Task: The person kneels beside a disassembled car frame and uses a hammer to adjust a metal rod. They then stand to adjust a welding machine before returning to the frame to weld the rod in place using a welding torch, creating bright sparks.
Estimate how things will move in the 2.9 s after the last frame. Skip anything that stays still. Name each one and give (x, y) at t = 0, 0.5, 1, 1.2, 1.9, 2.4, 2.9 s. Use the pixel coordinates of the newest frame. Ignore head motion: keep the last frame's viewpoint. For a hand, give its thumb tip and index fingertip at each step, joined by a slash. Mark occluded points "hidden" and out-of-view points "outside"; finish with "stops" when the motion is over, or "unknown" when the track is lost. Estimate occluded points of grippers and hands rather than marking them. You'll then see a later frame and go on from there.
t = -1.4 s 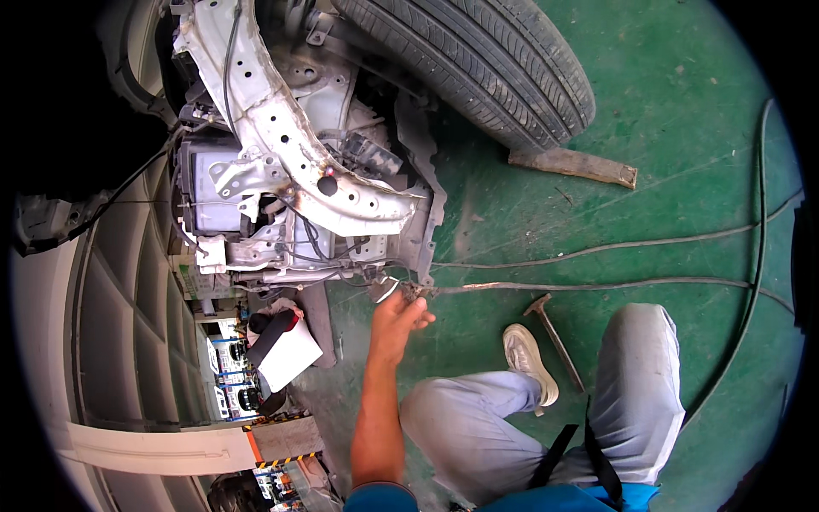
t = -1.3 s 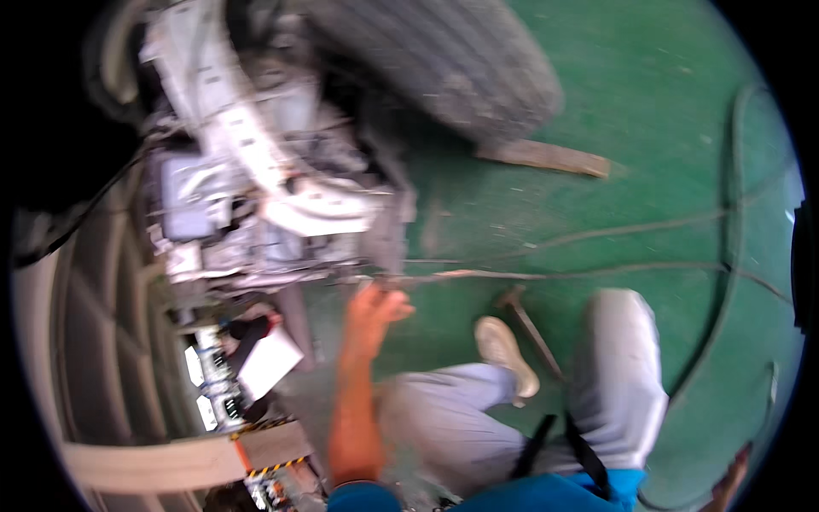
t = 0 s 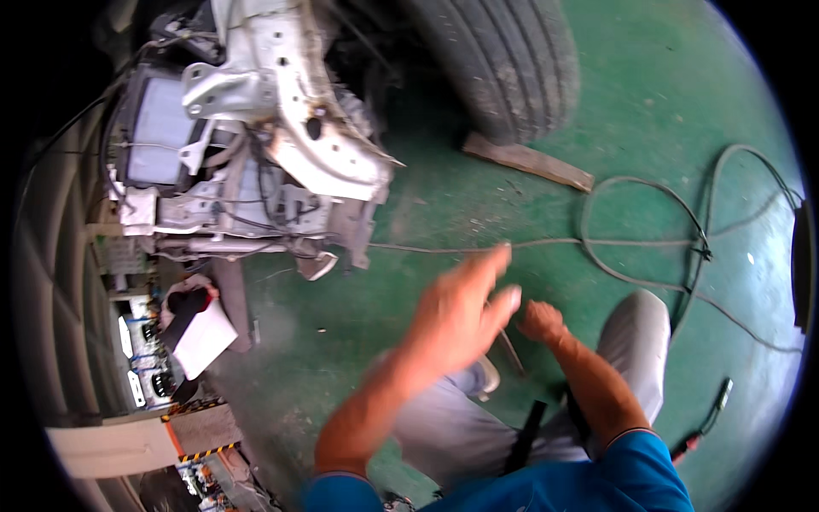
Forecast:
metal body hammer: (509, 348) (478, 306) (446, 127) (376, 168) (308, 187) (196, 199) (124, 180)
left hand: (517, 293)/(505, 245) (462, 369)/(458, 345) (416, 349)/(416, 336) (398, 421)/(397, 407) (347, 413)/(344, 409) (348, 431)/(351, 421) (335, 426)/(334, 422)
right hand: (522, 322)/(527, 316) (495, 333)/(499, 330) (442, 271)/(445, 272) (350, 268)/(349, 281) (280, 233)/(281, 258) (334, 296)/(357, 285) (323, 263)/(356, 259)

